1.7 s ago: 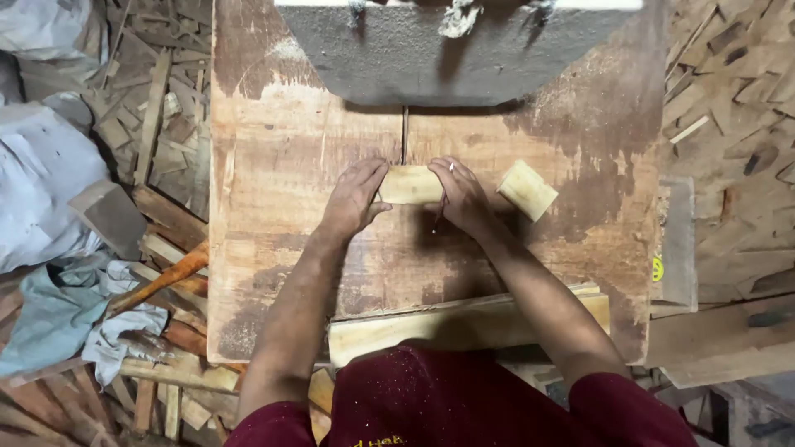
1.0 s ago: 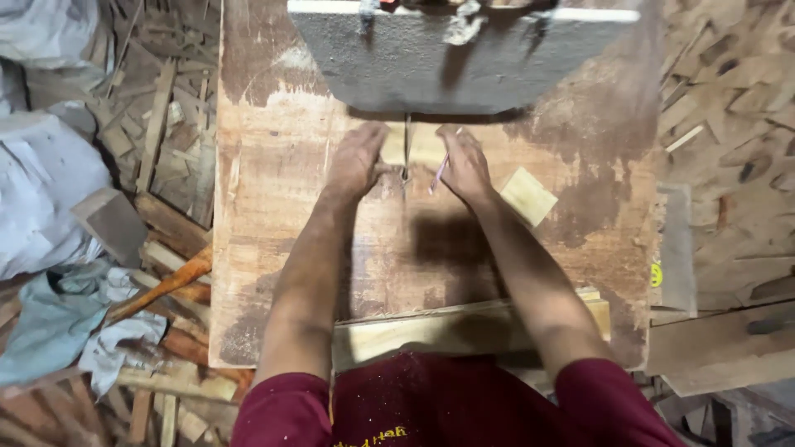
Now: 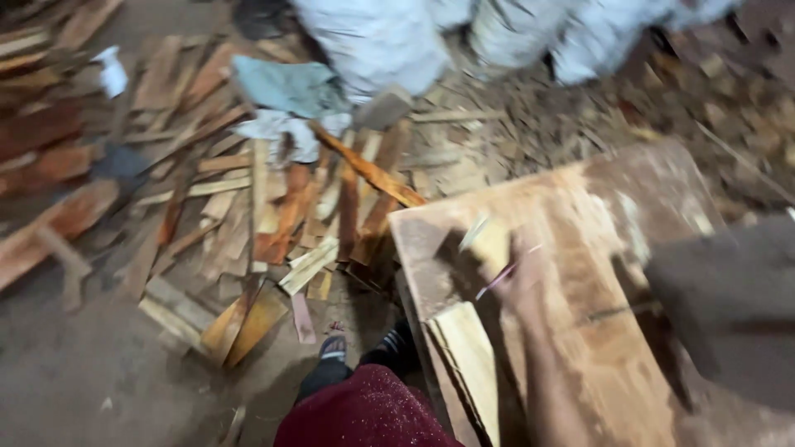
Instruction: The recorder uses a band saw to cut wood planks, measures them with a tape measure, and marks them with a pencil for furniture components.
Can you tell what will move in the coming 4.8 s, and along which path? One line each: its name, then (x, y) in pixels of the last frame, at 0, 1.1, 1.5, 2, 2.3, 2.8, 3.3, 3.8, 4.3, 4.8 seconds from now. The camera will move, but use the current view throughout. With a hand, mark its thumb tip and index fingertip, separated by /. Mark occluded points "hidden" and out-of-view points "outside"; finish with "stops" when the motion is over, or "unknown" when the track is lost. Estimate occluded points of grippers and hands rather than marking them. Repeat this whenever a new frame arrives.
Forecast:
pink pencil: (503, 274) hidden hidden hidden hidden hidden hidden hidden hidden outside
left hand: (248, 408)/(244, 415) outside outside outside unknown

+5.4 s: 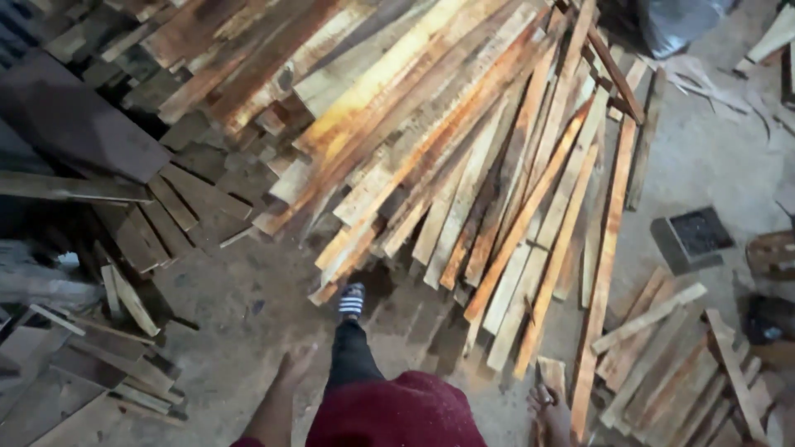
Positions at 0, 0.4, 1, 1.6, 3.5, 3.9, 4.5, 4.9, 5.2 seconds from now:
pink pencil: (545, 396) hidden hidden (425, 389) hidden hidden hidden outside outside
long pale plank with dark brown middle: (470, 186) (470, 186) (470, 186) (470, 186) (526, 229) (451, 280) (398, 393) outside outside
long reddish-brown plank: (391, 114) (391, 114) (391, 124) (393, 94) (393, 94) (393, 94) hidden hidden hidden
left hand: (318, 342)/(312, 343) (282, 235)/(262, 231) (297, 229)/(288, 227) (374, 199)/(373, 191) (460, 191)/(454, 188) (436, 291)/(436, 306) outside outside outside

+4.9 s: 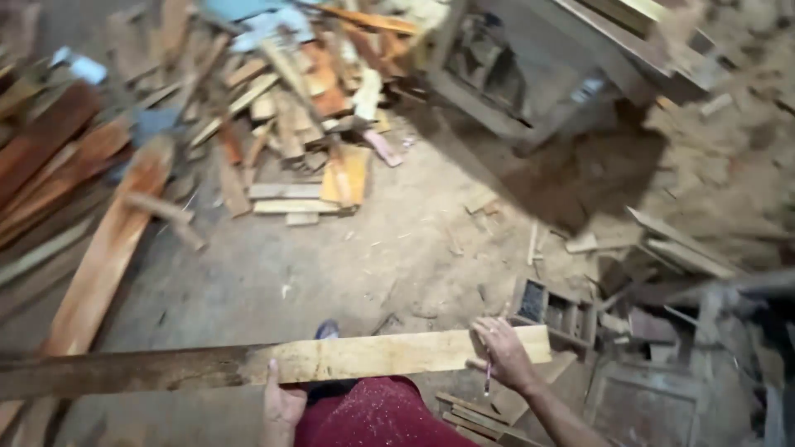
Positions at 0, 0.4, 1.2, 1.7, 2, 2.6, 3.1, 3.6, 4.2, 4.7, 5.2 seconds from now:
pink pencil: (488, 374) (494, 305) (555, 10) outside outside outside outside outside outside outside outside
long pale plank with dark brown middle: (224, 368) (273, 234) outside outside outside outside outside outside outside outside outside
left hand: (272, 362)/(286, 353) (324, 230)/(338, 231) outside outside outside outside outside outside outside outside outside
right hand: (472, 361)/(480, 327) (479, 298)/(499, 260) (549, 6)/outside outside outside outside outside outside outside outside outside

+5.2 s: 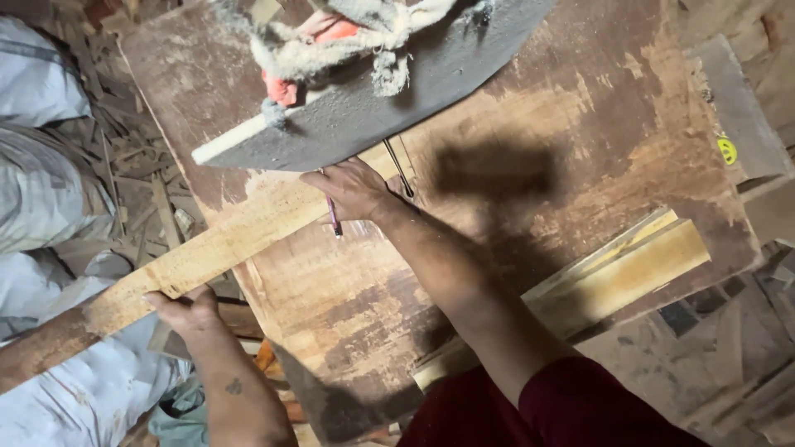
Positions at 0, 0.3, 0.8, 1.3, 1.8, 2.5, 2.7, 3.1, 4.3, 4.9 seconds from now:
pink pencil: (333, 214) (354, 266) (525, 209) (691, 153) (729, 156) (707, 154) (710, 151) (709, 163) (709, 169) (518, 267)
long pale plank with dark brown middle: (93, 319) (103, 361) (245, 349) (341, 286) (364, 294) (284, 321) (285, 321) (305, 319) (314, 316) (294, 328)
pale yellow template board: (568, 304) (568, 304) (568, 304) (538, 318) (544, 202) (565, 186) (570, 188) (573, 192) (574, 191) (584, 204)
left hand: (139, 293)/(153, 266) (161, 329)/(172, 300) (392, 379)/(345, 353) (532, 360)/(495, 305) (555, 246)/(542, 191) (547, 243)/(540, 187) (498, 269)/(480, 214) (498, 266)/(475, 217) (493, 262)/(471, 215) (484, 269)/(459, 219)
right hand: (326, 224)/(305, 181) (349, 264)/(327, 231) (529, 254)/(524, 214) (683, 127)/(678, 99) (725, 133)/(724, 117) (687, 150)/(728, 113) (686, 151)/(730, 113) (690, 153)/(731, 125) (699, 156)/(741, 127) (498, 270)/(486, 218)

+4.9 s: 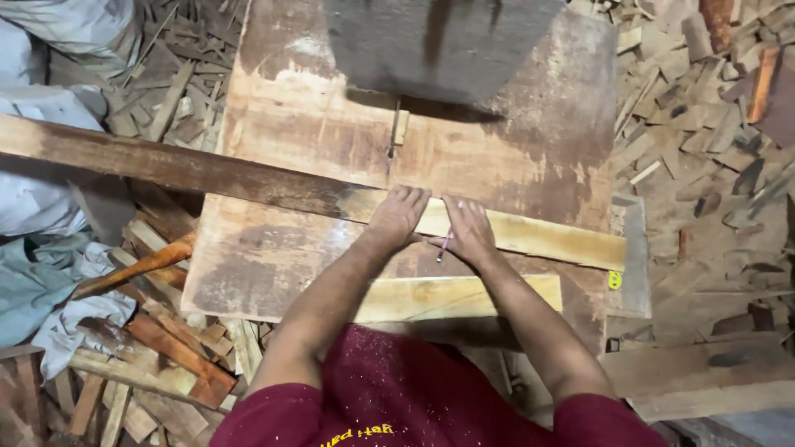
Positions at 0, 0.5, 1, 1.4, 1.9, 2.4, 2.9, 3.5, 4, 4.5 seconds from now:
pink pencil: (445, 245) (441, 220) (438, 195) (438, 191) (436, 179) (435, 170) (437, 164) (439, 162) (431, 249) (435, 249)
long pale plank with dark brown middle: (255, 181) (214, 164) (217, 142) (217, 137) (219, 131) (232, 120) (236, 112) (219, 106) (177, 132) (184, 150)
pale yellow template board: (512, 232) (493, 203) (489, 175) (487, 170) (482, 160) (477, 149) (477, 144) (484, 144) (476, 233) (467, 236)
left hand: (418, 239)/(424, 188) (346, 214)/(334, 161) (343, 190)/(332, 140) (343, 186)/(333, 135) (342, 177)/(332, 127) (341, 165)/(333, 116) (342, 153)/(335, 106) (344, 138)/(330, 89) (306, 206)/(297, 145) (289, 185)/(278, 134)
right hand: (429, 242)/(443, 192) (426, 222)/(437, 177) (424, 197)/(432, 151) (423, 192)/(432, 146) (421, 184)/(430, 137) (421, 175)/(429, 129) (423, 168)/(432, 122) (424, 162)/(439, 117) (414, 251)/(423, 207) (419, 248)/(421, 202)

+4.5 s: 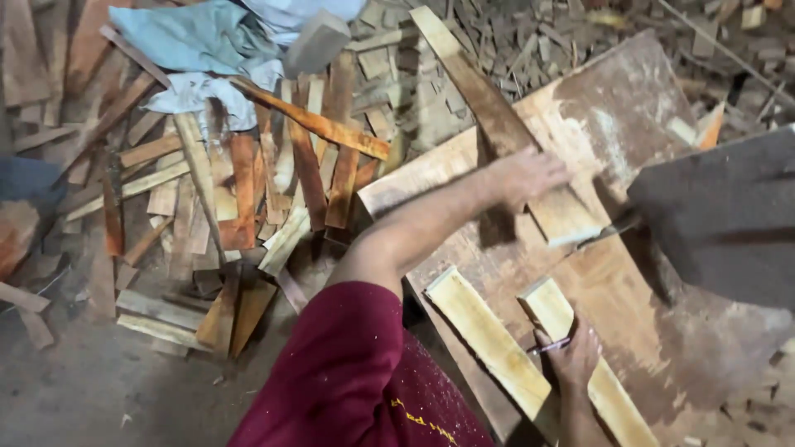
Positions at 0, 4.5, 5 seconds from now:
long pale plank with dark brown middle: (494, 114) (202, 319) (178, 330)
left hand: (523, 205)/(571, 174) (249, 342)/(267, 323) (204, 350)/(230, 324)

